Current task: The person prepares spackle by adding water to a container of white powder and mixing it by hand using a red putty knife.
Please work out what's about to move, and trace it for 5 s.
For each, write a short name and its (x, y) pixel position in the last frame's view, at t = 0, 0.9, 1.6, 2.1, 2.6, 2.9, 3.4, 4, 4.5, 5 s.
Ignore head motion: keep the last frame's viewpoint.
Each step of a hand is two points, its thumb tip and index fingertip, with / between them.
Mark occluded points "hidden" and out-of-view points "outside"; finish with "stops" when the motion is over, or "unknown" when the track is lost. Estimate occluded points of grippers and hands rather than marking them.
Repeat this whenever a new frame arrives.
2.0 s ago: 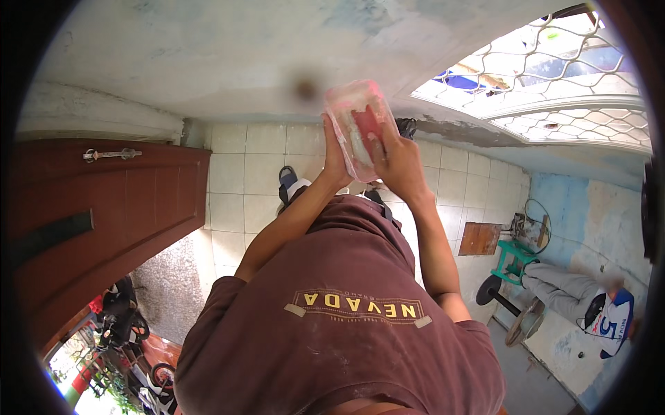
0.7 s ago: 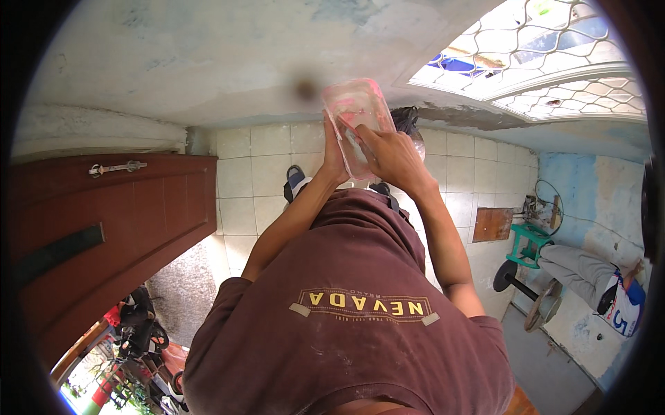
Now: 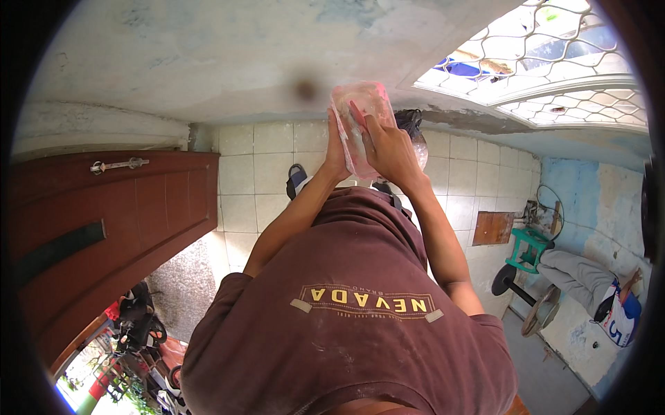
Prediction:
pink translucent plastic container: (364, 124) (359, 116) (362, 118) (369, 118) (360, 118) (365, 121) (354, 118) (357, 120) (362, 119) (349, 119)
red putty knife: (359, 117) (359, 115) (386, 102) (362, 113) (368, 112) (373, 99) (354, 118) (369, 102) (347, 112) (357, 117)
right hand: (364, 132)/(369, 125) (365, 128)/(376, 127) (384, 116)/(392, 116) (368, 122)/(376, 120) (378, 124)/(384, 119) (376, 106)/(383, 103) (361, 126)/(370, 121) (371, 113)/(378, 107) (351, 125)/(362, 125) (363, 128)/(369, 122)

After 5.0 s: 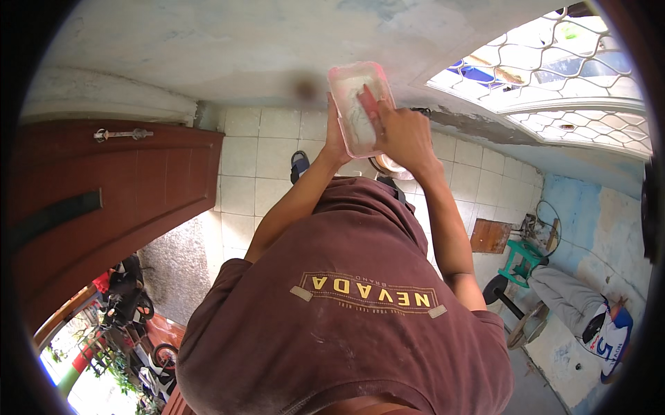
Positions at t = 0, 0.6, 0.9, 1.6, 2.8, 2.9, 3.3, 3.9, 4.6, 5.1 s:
pink translucent plastic container: (361, 108) (366, 110) (360, 114) (341, 113) (347, 110) (347, 110) (350, 110) (359, 125) (366, 146) (359, 125)
red putty knife: (369, 106) (352, 107) (382, 93) (359, 97) (351, 101) (354, 101) (359, 107) (384, 107) (402, 87) (379, 124)
left hand: (332, 93)/(371, 88) (333, 98)/(371, 90) (322, 100)/(369, 89) (311, 99)/(352, 87) (309, 98)/(351, 84) unknown
right hand: (374, 117)/(381, 112) (362, 123)/(369, 116) (382, 104)/(393, 105) (360, 109)/(370, 110) (355, 112)/(363, 109) (357, 112)/(365, 109) (363, 112)/(372, 110) (401, 101)/(391, 103) (423, 87)/(414, 91) (383, 134)/(387, 129)

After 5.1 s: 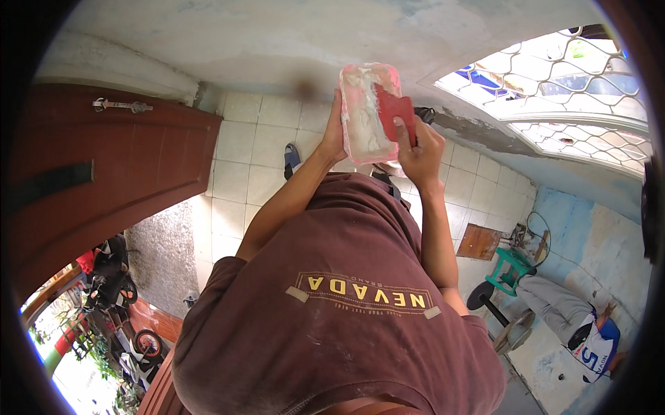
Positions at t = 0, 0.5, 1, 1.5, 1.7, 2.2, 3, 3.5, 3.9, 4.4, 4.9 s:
pink translucent plastic container: (370, 113) (373, 100) (384, 107) (385, 116) (385, 119) (386, 128) (383, 143) (384, 142) (387, 120) (386, 118) (383, 108)
red putty knife: (394, 112) (359, 114) (368, 106) (373, 108) (375, 106) (433, 107) (439, 94) (460, 92) (439, 103) (403, 93) (396, 101)
left hand: (336, 90)/(374, 88) (334, 86)/(370, 83) (355, 98)/(381, 99) unknown
right hand: (397, 122)/(400, 118) (371, 144)/(370, 116) (372, 141)/(374, 115) (373, 146)/(374, 113) (373, 148)/(376, 114) (445, 116)/(447, 108) (454, 97)/(455, 88) (475, 98)/(482, 96) (444, 111)/(459, 111) (408, 110)/(425, 101) (399, 113)/(412, 100)

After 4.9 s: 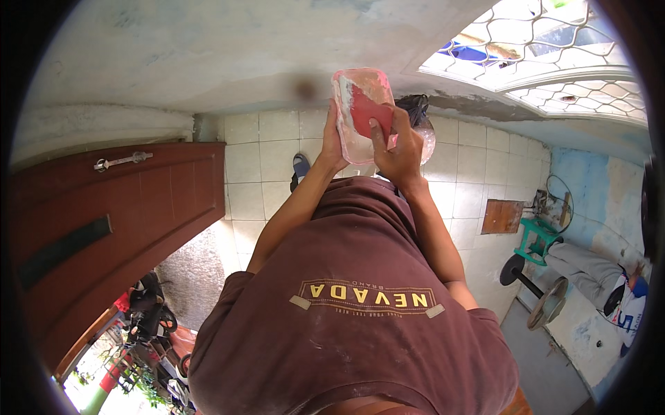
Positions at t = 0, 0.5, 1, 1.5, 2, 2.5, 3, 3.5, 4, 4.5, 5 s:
pink translucent plastic container: (363, 115) (362, 117) (360, 116) (352, 119) (359, 120) (364, 113) (311, 108) (258, 111) (252, 107) (260, 102) (247, 104)
red putty knife: (368, 110) (385, 111) (376, 111) (374, 116) (375, 100) (351, 104) (315, 94) (254, 97) (251, 91) (233, 93) (236, 100)
left hand: (331, 99)/(366, 92) (330, 99)/(367, 93) (331, 100)/(367, 94) (322, 104)/(357, 97) (328, 104)/(365, 96) (325, 99)/(365, 91) (276, 93)/(317, 85) (229, 102)/(263, 86) (222, 97)/(263, 83) (225, 96)/(263, 82) (219, 98)/(254, 83)
right hand: (373, 122)/(384, 106) (388, 117)/(396, 101) (379, 119)/(387, 100) (379, 119)/(385, 105) (376, 108)/(379, 97) (355, 110)/(355, 93) (314, 97)/(320, 89) (251, 106)/(259, 99) (251, 99)/(254, 89) (235, 101)/(241, 90) (238, 105)/(238, 93)

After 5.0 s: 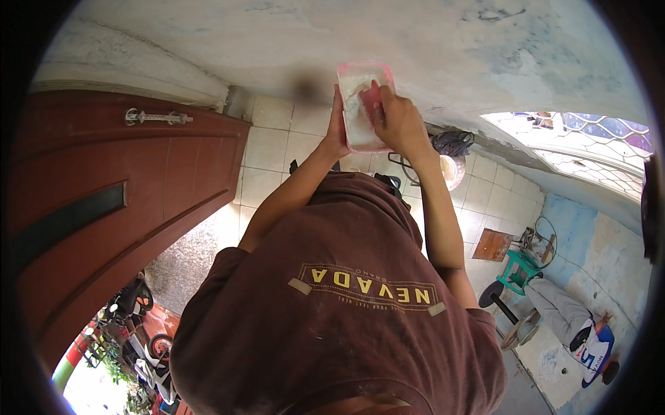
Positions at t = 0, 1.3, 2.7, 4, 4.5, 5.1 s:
red putty knife: (371, 102) (375, 97) (385, 83) (371, 98) (394, 89) (374, 96)
right hand: (374, 108)/(374, 94) (381, 107)/(383, 96) (386, 89)/(393, 92) (376, 102)/(382, 105) (391, 98)/(397, 100) (378, 104)/(384, 105)

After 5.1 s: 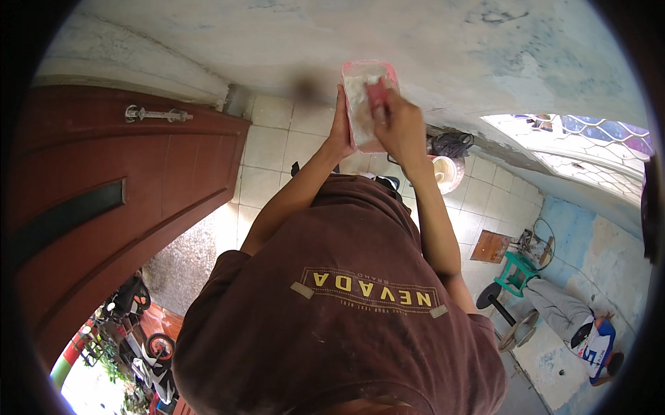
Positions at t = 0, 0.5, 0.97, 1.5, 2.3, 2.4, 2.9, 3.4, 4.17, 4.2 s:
pink translucent plastic container: (370, 105) (368, 108) (383, 111) (411, 110) (410, 123) (410, 122) (402, 109) (403, 94) (411, 97) (411, 98)
red putty knife: (376, 96) (384, 98) (395, 94) (413, 107) (450, 113) (446, 110) (407, 107) (405, 85) (429, 98) (431, 99)
left hand: (338, 85)/(379, 85) (338, 90)/(378, 89) (351, 92)/(387, 91) (384, 88)/(421, 90) (393, 110)/(421, 101) (401, 115)/(422, 103) (373, 96)/(410, 87) (370, 77)/(411, 75) (381, 77)/(415, 78) (382, 78)/(416, 79)
right hand: (379, 104)/(385, 105) (386, 106)/(391, 104) (391, 106)/(395, 98) (422, 116)/(425, 108) (451, 122)/(452, 121) (452, 121)/(452, 118) (416, 116)/(413, 110) (404, 91)/(405, 77) (431, 102)/(433, 91) (433, 104)/(435, 93)

